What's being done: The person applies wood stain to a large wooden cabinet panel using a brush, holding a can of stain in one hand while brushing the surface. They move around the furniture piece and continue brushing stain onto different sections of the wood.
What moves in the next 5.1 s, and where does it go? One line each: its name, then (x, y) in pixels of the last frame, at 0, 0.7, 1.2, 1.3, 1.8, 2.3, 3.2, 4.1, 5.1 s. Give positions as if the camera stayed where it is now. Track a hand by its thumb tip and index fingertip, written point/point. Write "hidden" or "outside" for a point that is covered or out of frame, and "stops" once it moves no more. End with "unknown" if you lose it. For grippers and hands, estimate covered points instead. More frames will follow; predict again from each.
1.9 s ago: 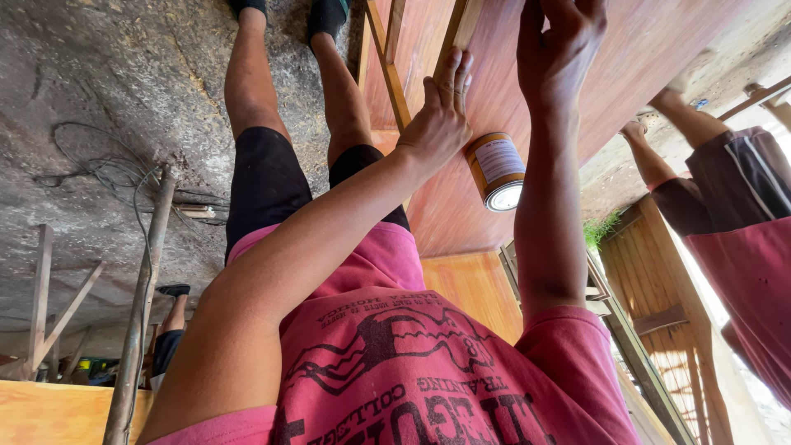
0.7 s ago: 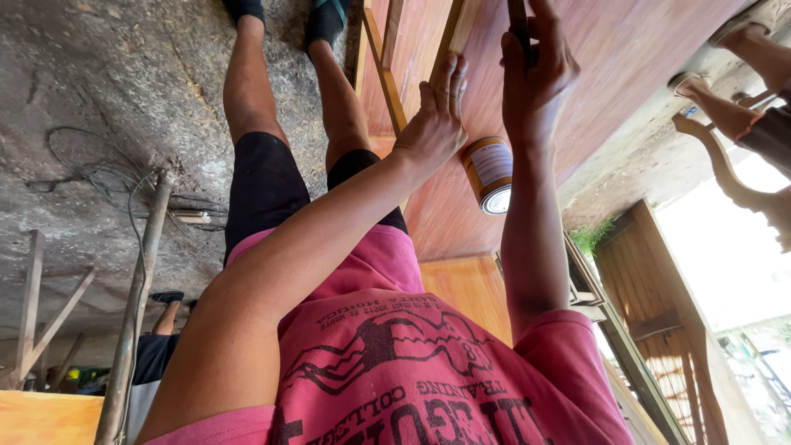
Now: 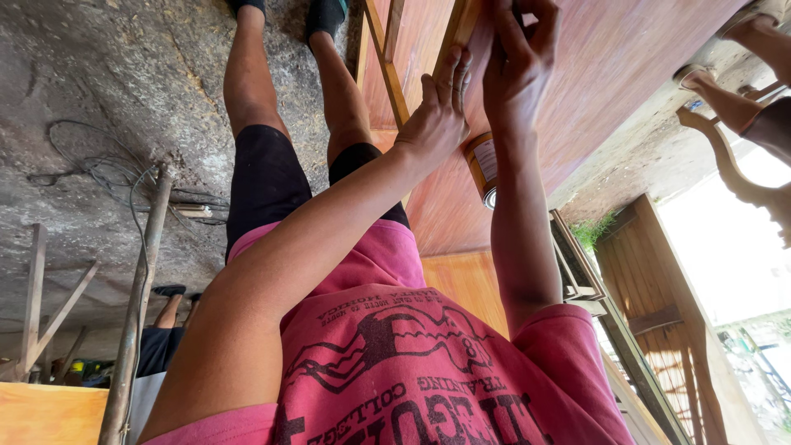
narrow dark-handled brush tool: (524, 22) hidden hidden hidden hidden hidden hidden (530, 35) (619, 50)
right hand: (504, 17)/outside (518, 7)/outside (534, 3)/outside (528, 3)/outside outside/(545, 7) (535, 2)/(531, 14) unknown

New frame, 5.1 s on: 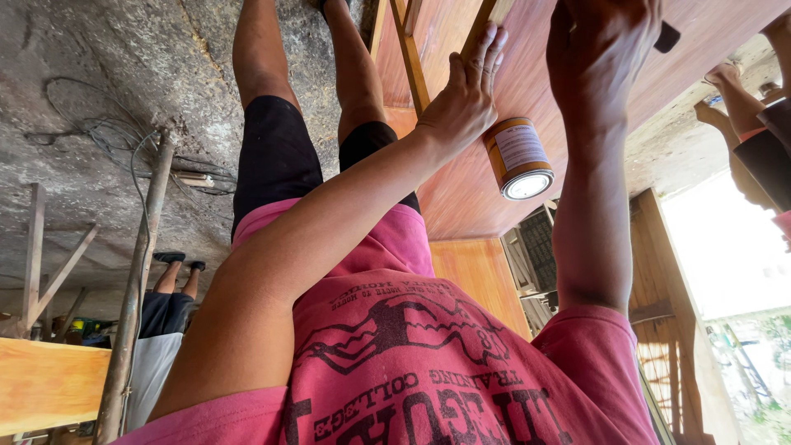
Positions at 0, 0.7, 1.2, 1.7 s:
right hand: (582, 3)/outside outside unknown

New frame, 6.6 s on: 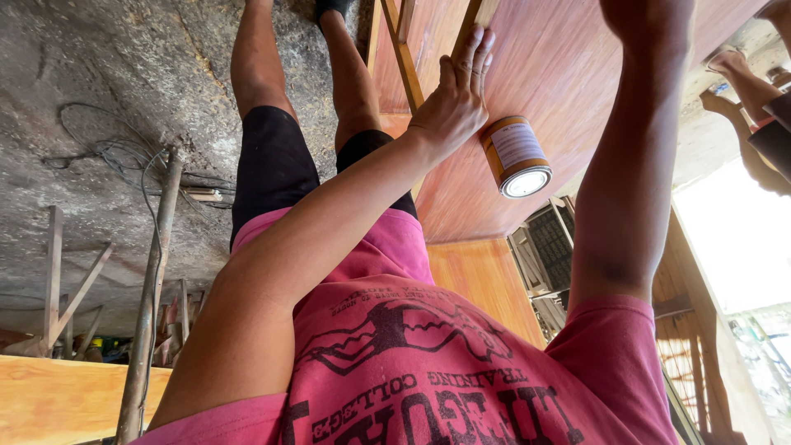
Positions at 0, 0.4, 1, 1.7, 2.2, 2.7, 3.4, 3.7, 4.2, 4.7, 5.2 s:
narrow dark-handled brush tool: hidden hidden (416, 177) (367, 253) (391, 156) (359, 152) (421, 128) (419, 113) (402, 48) (422, 36) (411, 33)
left hand: (459, 90)/(473, 61) (434, 112)/(450, 92) (98, 150)/(63, 139) (298, 119)/(296, 108) (286, 31)/(288, 14) outside outside outside outside outside outside

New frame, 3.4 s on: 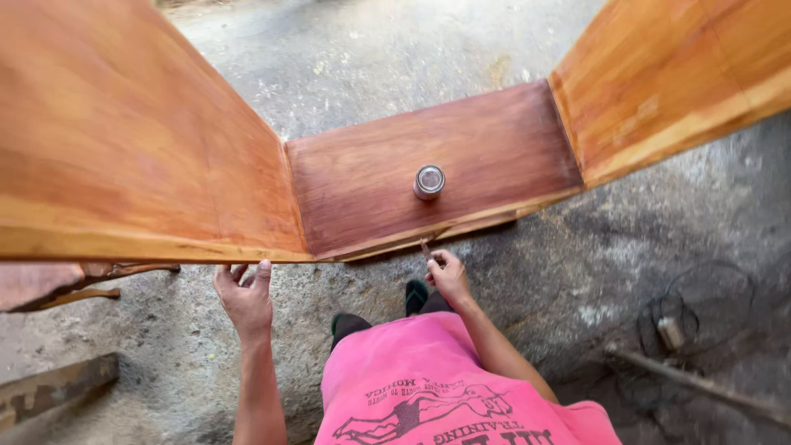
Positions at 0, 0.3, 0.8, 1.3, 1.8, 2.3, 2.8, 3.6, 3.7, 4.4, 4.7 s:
narrow dark-handled brush tool: (429, 257) (419, 262) (383, 284) (375, 265) (377, 270) hidden hidden hidden hidden hidden hidden
left hand: (266, 262)/(234, 252) (260, 256)/(255, 257) (252, 272)/(248, 265) (242, 289)/(237, 273) (244, 290)/(239, 273) (251, 288)/(246, 271) (248, 288)/(243, 271) stops
right hand: (430, 260)/(428, 258) (418, 263)/(418, 257) (382, 285)/(381, 279) (373, 274)/(376, 262) (373, 278)/(374, 269) (380, 280)/(383, 269) (369, 280)/(371, 270) stops

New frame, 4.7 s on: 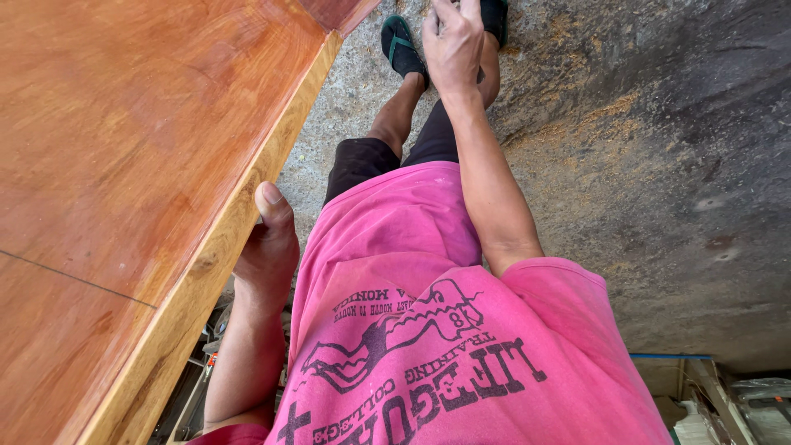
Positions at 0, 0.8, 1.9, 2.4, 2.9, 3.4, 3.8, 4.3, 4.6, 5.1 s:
narrow dark-handled brush tool: hidden hidden hidden hidden hidden (432, 17) (521, 23) (589, 80) (689, 74) (773, 53)
left hand: (274, 189)/(246, 166) (270, 186)/(239, 165) (268, 191)/(240, 172) (268, 189)/(237, 171) (268, 191)/(237, 171) (272, 188)/(249, 169) (355, 207)/(358, 192) outside outside (782, 221)/(777, 202)
right hand: (436, 11)/outside (438, 1)/outside (421, 13)/outside (436, 3)/outside (410, 23)/outside (429, 28)/(425, 3) (523, 36)/(524, 21) (583, 89)/(581, 78) (680, 86)/(681, 69) (765, 68)/(776, 29)

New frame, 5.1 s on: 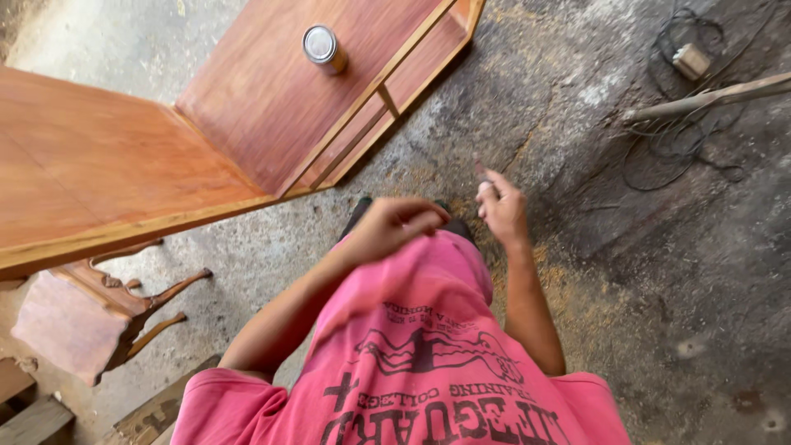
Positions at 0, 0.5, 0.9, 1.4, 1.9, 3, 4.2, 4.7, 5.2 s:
small orange can of wood stain: (324, 49) (324, 49) (334, 48) (370, 59) (431, 99) (366, 159) (437, 150) (404, 207) (329, 327)
narrow dark-handled brush tool: (486, 180) (482, 171) (506, 142) (495, 61) (463, 81) (432, 114) (465, 131) (437, 149) (367, 267)
left hand: (434, 221)/(441, 218) (333, 71)/(300, 38) (350, 59)/(321, 14) (375, 86)/(342, 59) (440, 132)/(400, 110) (405, 166)/(356, 142) (451, 177)/(399, 157) (426, 222)/(376, 201) (376, 303)/(326, 289)
right hand: (483, 186)/(482, 171) (476, 181)/(475, 168) (500, 150)/(500, 137) (497, 73)/(493, 58) (483, 83)/(465, 75) (450, 115)/(435, 110) (495, 125)/(465, 118) (441, 168)/(429, 142) (362, 284)/(361, 267)

